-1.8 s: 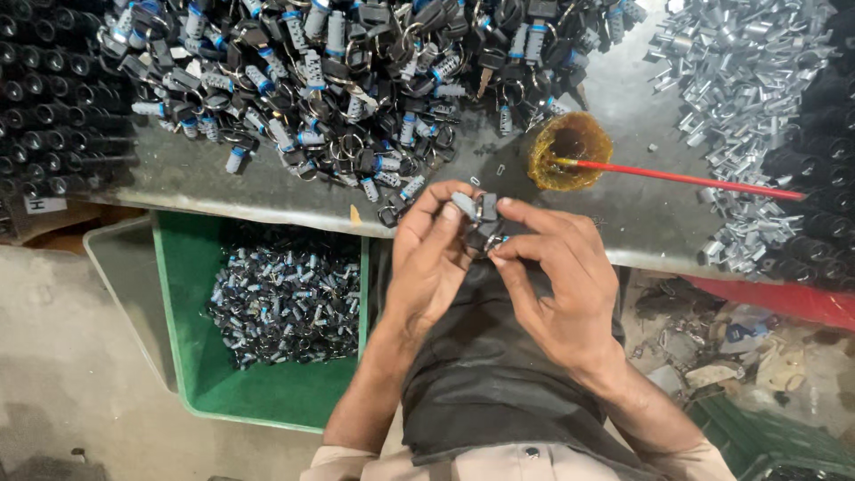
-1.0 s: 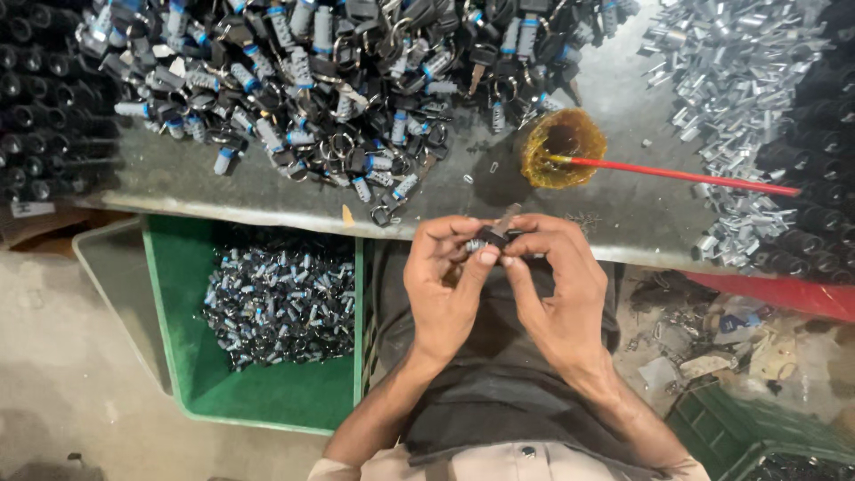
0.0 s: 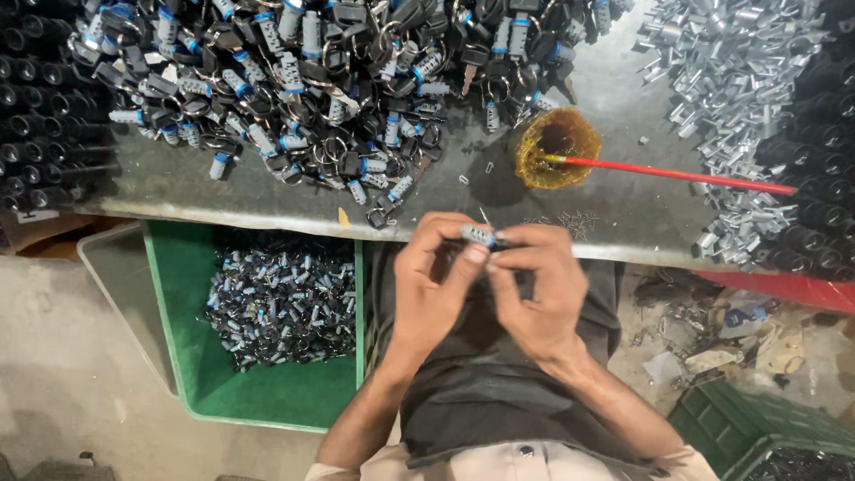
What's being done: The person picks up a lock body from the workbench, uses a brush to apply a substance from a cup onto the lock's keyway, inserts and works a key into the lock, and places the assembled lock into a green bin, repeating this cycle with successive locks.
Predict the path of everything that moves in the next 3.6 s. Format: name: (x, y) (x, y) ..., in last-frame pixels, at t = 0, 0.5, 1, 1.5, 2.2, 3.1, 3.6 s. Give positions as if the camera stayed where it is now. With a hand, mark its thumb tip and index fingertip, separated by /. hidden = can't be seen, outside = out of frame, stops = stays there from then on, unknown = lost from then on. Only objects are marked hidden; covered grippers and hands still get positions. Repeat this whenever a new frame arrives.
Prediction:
grey lock cylinder with keys: (480, 237) (406, 199) (438, 222) (473, 243) (473, 203) (456, 246) (501, 244)
grey lock cylinder with keys: hidden (454, 230) hidden hidden hidden (454, 151) (454, 151)
left hand: (482, 244)/(479, 226) (403, 206)/(423, 182) (441, 251)/(466, 192) (466, 261)/(501, 215) (450, 216)/(470, 175) (464, 236)/(478, 246) (493, 254)/(505, 236)
right hand: (494, 259)/(508, 256) (480, 261)/(489, 253) (484, 267)/(494, 258) (491, 259)/(499, 258) (490, 254)/(497, 250) (513, 266)/(525, 259) (513, 258)/(529, 251)

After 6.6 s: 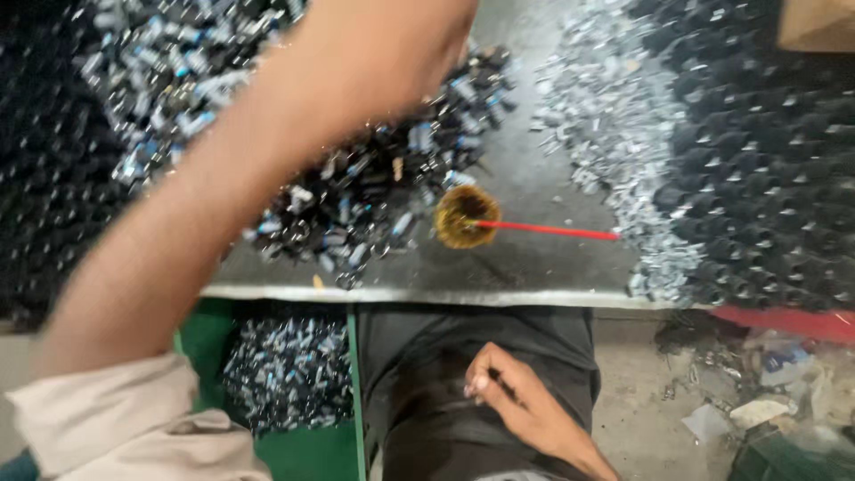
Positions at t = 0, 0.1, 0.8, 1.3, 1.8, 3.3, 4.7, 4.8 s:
grey lock cylinder with keys: (401, 224) (401, 224) (444, 325) (439, 331) (439, 299) hidden hidden hidden
grey lock cylinder with keys: (358, 255) (358, 255) (358, 255) (358, 255) (358, 255) (371, 264) (458, 295) (457, 300)
left hand: (435, 42)/(416, 44) (391, 149)/(382, 154) (453, 335)/(463, 315) (448, 342)/(460, 326) (444, 316)/(456, 296) (388, 267)/(376, 256) (464, 309)/(471, 287) (467, 310)/(461, 288)
right hand: (478, 380)/(480, 385) (480, 376)/(481, 384) (480, 332)/(488, 322) (474, 341)/(481, 332) (566, 266)/(615, 224) (505, 312)/(495, 287) (492, 308)/(499, 303) (489, 308)/(498, 303)

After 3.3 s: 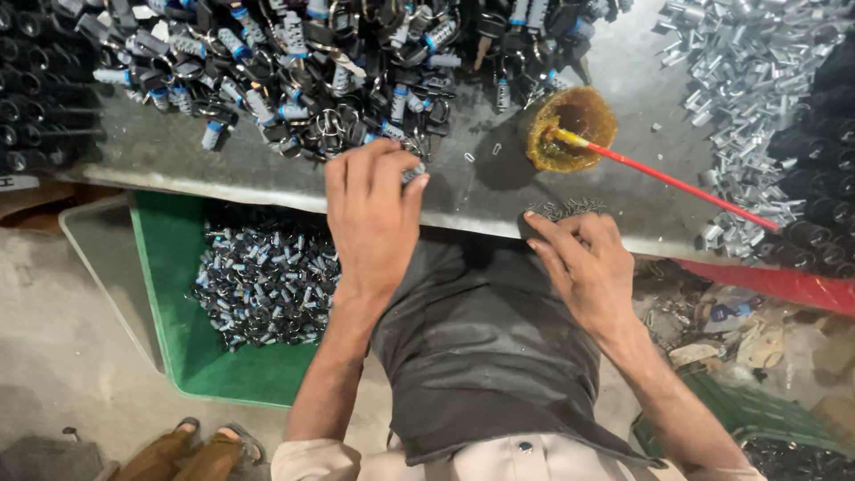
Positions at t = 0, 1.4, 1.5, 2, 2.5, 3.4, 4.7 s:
grey lock cylinder with keys: (413, 172) (511, 223) (510, 228) (522, 235) (535, 258) (523, 180) hidden
left hand: (420, 180)/(411, 164) (507, 239)/(517, 216) (510, 241)/(505, 216) (511, 250)/(503, 238) (522, 265)/(517, 261) (507, 214)/(501, 200) (406, 107)/(419, 62)
right hand: (534, 247)/(532, 219) (531, 242)/(543, 237) (528, 242)/(543, 237) (535, 249)/(549, 243) (550, 265)/(561, 222) (667, 188)/(669, 170) (530, 256)/(536, 246)

